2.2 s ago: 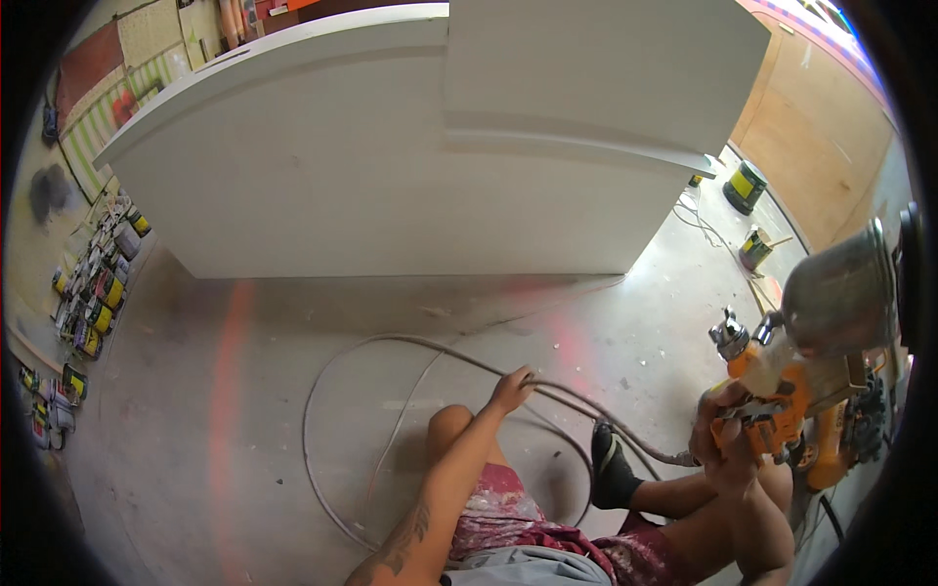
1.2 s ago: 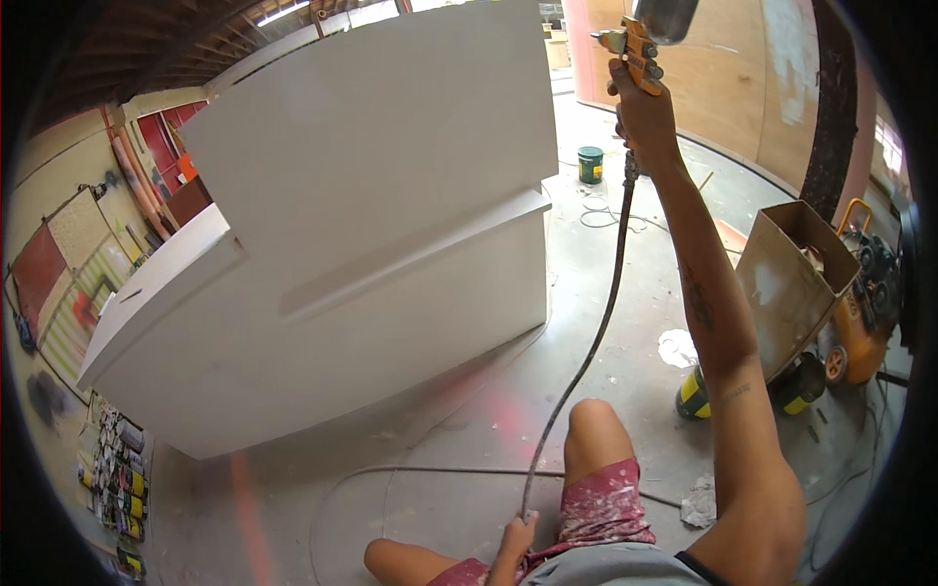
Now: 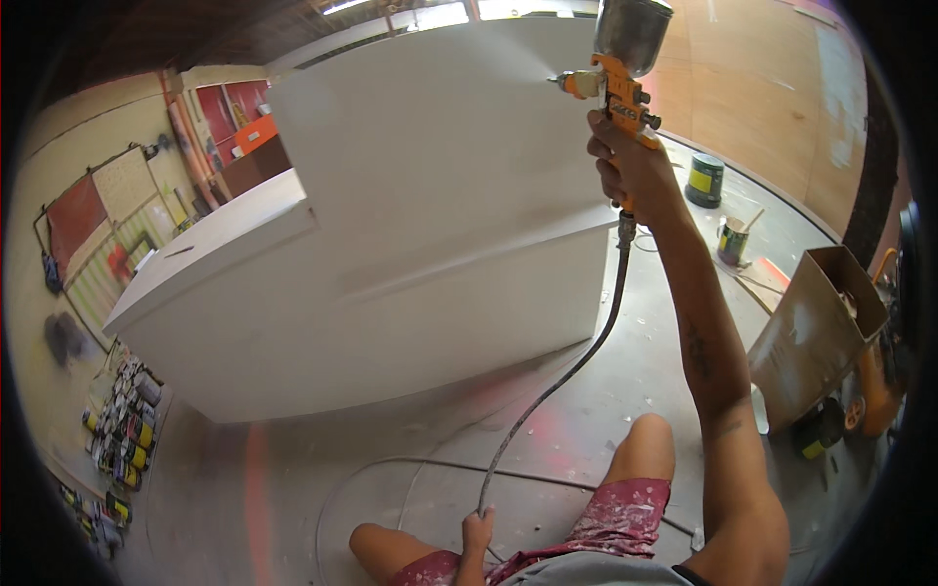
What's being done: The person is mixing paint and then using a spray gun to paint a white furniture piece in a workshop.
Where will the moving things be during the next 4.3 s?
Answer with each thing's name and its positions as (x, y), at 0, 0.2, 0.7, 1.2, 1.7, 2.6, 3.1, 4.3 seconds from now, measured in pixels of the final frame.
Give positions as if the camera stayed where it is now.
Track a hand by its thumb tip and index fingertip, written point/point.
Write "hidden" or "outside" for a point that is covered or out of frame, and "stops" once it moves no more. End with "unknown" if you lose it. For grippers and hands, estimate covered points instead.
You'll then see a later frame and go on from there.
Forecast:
orange spray gun with metal cup: (620, 88) (533, 85) (371, 106) (328, 104) (301, 113) (669, 63) (645, 95) (673, 130)
long gray air hose: (535, 406) (505, 409) (452, 417) (442, 430) (430, 430) (552, 416) (543, 415) (557, 422)
left hand: (491, 505)/(487, 517) (492, 512)/(488, 527) (482, 517)/(480, 528) (491, 511)/(487, 523) (492, 509)/(489, 522) (515, 511)/(507, 511) (504, 506)/(500, 508) (499, 508)/(495, 512)
right hand: (595, 113)/(605, 139) (508, 122)/(527, 147) (352, 146)/(358, 159) (303, 149)/(319, 157) (278, 154)/(295, 163) (637, 75)/(644, 97) (618, 117)/(624, 138) (644, 145)/(645, 161)

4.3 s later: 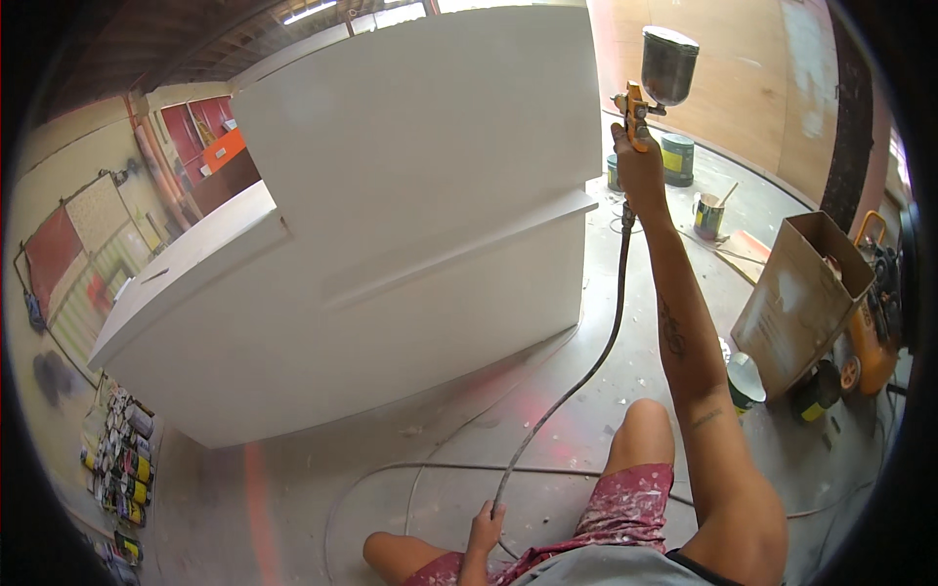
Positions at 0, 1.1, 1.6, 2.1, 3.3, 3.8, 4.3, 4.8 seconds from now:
orange spray gun with metal cup: (639, 107) (587, 136) (572, 158) (463, 194) (452, 219) (630, 169) (557, 196) (468, 228)
long gray air hose: (551, 412) (533, 419) (528, 421) (498, 428) (500, 437) (559, 432) (536, 436) (513, 443)
right hand: (611, 125)/(613, 141) (565, 167)/(571, 184) (550, 192)/(554, 207) (457, 238)/(465, 247) (447, 255)/(460, 267) (610, 195)/(615, 216) (540, 230)/(553, 247) (464, 265)/(477, 275)

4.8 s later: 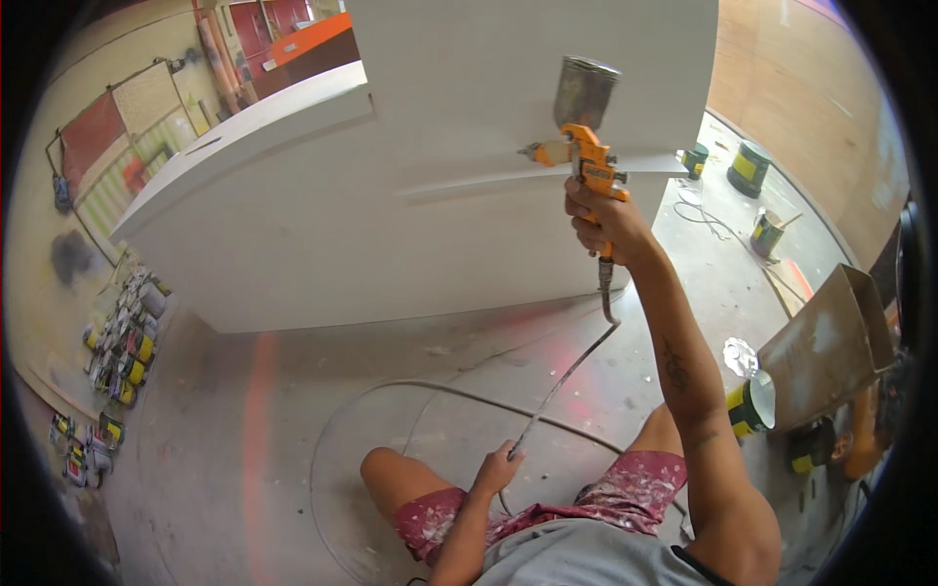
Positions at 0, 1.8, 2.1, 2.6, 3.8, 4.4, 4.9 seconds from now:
orange spray gun with metal cup: (586, 149) (577, 138) (702, 153) (768, 165) (536, 118) (768, 174) (737, 253)
long gray air hose: (557, 387) (569, 400) (611, 404) (634, 405) (561, 405) (624, 416) (573, 383)
left hand: (524, 451)/(517, 449) (530, 454)/(522, 450) (538, 460)/(531, 455) (541, 459)/(533, 457) (525, 455)/(520, 450) (539, 458)/(534, 455) (495, 433)/(484, 442)
right hand: (574, 184)/(582, 199) (560, 171)/(568, 184) (686, 174)/(691, 190) (752, 171)/(745, 191) (535, 152)/(549, 158) (752, 197)/(753, 217) (713, 272)/(707, 285)

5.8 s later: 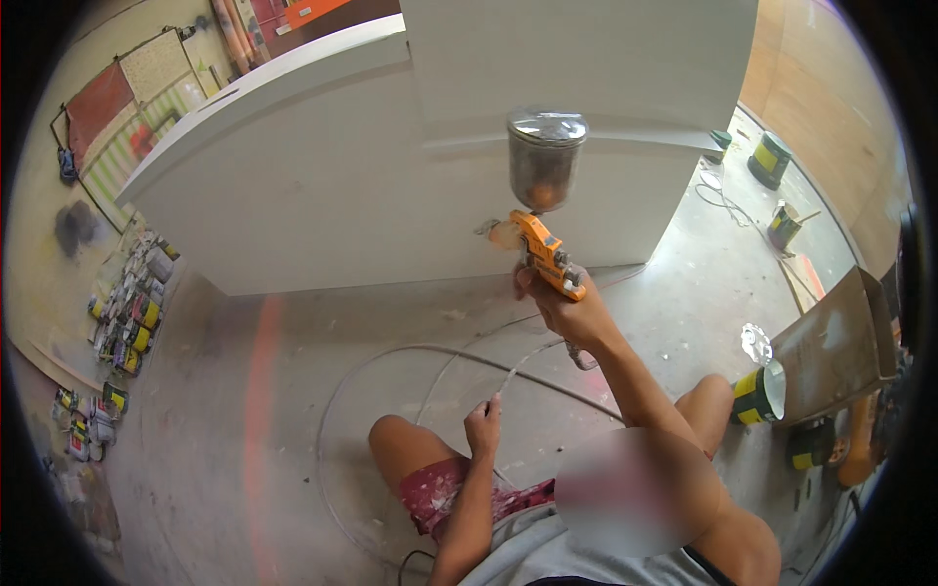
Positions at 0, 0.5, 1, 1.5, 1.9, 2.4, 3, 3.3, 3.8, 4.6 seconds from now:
orange spray gun with metal cup: (536, 231) (558, 247) (729, 247) (744, 289) (678, 303) (657, 302) (707, 331) (745, 361) (738, 301) (719, 263)
long gray air hose: (522, 360) (527, 367) (579, 363) (612, 385) (551, 380) (520, 382) (566, 412) (566, 428) (564, 476) (577, 413)
left hand: (495, 395)/(496, 412) (503, 395)/(501, 411) (521, 399)/(513, 412) (531, 416)/(512, 423) (465, 414)/(448, 412) (376, 445)/(366, 441) (511, 447)/(524, 415) (517, 462)/(537, 445) (506, 492)/(515, 486) (463, 454)/(451, 452)
right hand: (522, 274)/(522, 284) (542, 290)/(545, 291) (699, 263)/(692, 279) (723, 300)/(717, 296) (667, 322)/(665, 316) (639, 331)/(638, 319) (682, 363)/(672, 352) (715, 395)/(706, 380) (701, 316)/(693, 312) (702, 265)/(692, 273)

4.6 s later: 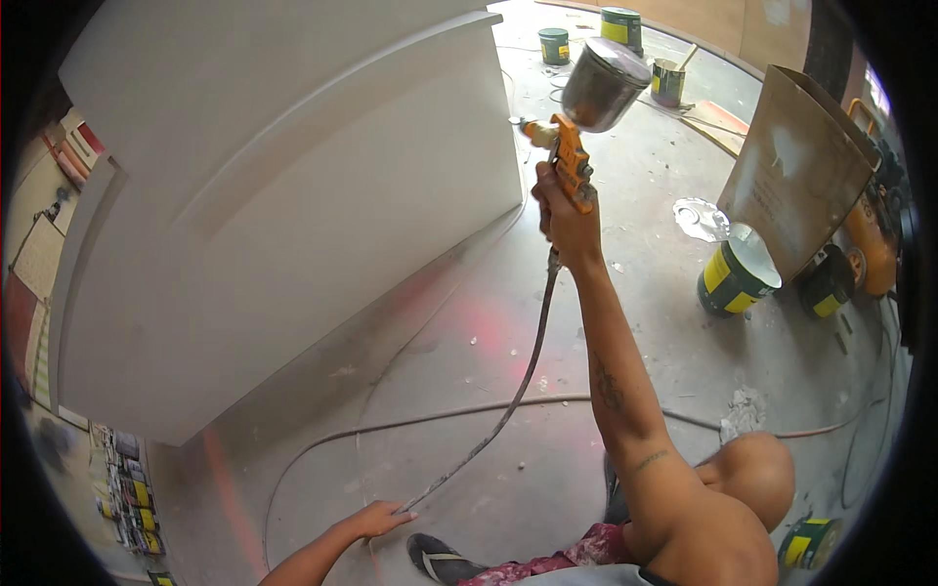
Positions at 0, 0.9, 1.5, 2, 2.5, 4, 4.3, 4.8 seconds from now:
orange spray gun with metal cup: (572, 142) (386, 221) (289, 278) (314, 248) (512, 130) (542, 145) (417, 202) (384, 227)
long gray air hose: (491, 437) (449, 479) (428, 497) (439, 502) (470, 477) (466, 470) (461, 489) (454, 494)
left hand: (416, 515)/(411, 513) (395, 539)/(388, 538) (386, 540)/(381, 539) (393, 542)/(385, 539) (418, 534)/(410, 531) (407, 530)/(394, 533) (396, 533)/(384, 532) (395, 528)/(385, 525)
right hand: (547, 159)/(542, 179) (372, 271)/(382, 278) (291, 331)/(300, 334) (307, 314)/(317, 320) (477, 161)/(484, 188) (508, 170)/(511, 190) (401, 246)/(410, 256) (376, 279)/(385, 285)

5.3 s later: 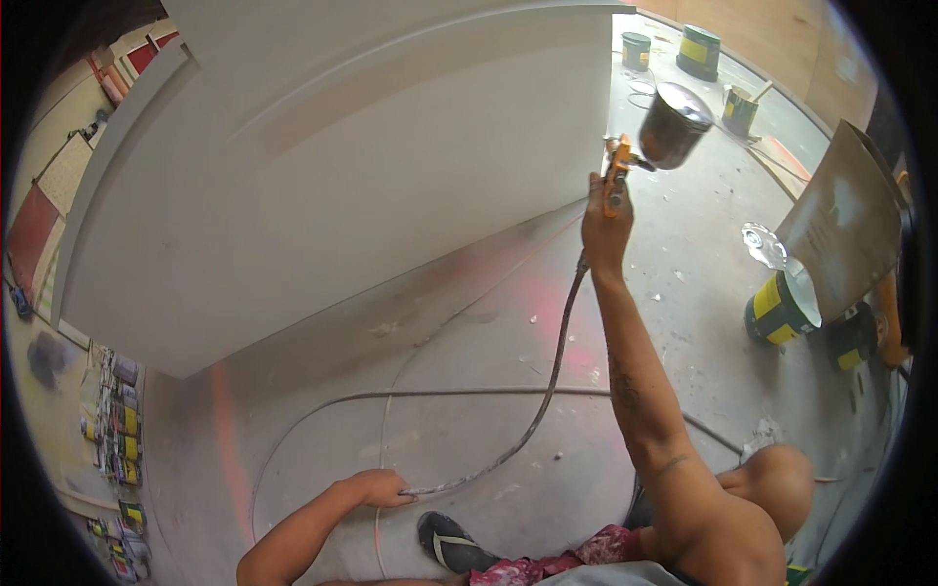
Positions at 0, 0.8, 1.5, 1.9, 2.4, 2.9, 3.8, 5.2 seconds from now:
orange spray gun with metal cup: (624, 161) (560, 179) (498, 220) (522, 211) (600, 202) (458, 259) (520, 238) (460, 280)
long gray air hose: (506, 456) (500, 476) (492, 481) (498, 479) (496, 459) (490, 481) (496, 485) (489, 499)
left hand: (415, 502)/(397, 499) (407, 506)/(391, 502) (397, 505)/(383, 502) (402, 502)/(389, 498) (399, 494)/(385, 494) (393, 503)/(380, 498) (392, 504)/(379, 501) (390, 512)/(380, 508)
right hand: (593, 175)/(594, 186) (532, 214)/(536, 228) (484, 260)/(486, 264) (501, 251)/(505, 257) (575, 222)/(574, 229) (453, 303)/(454, 302) (501, 271)/(502, 280) (452, 313)/(462, 322)

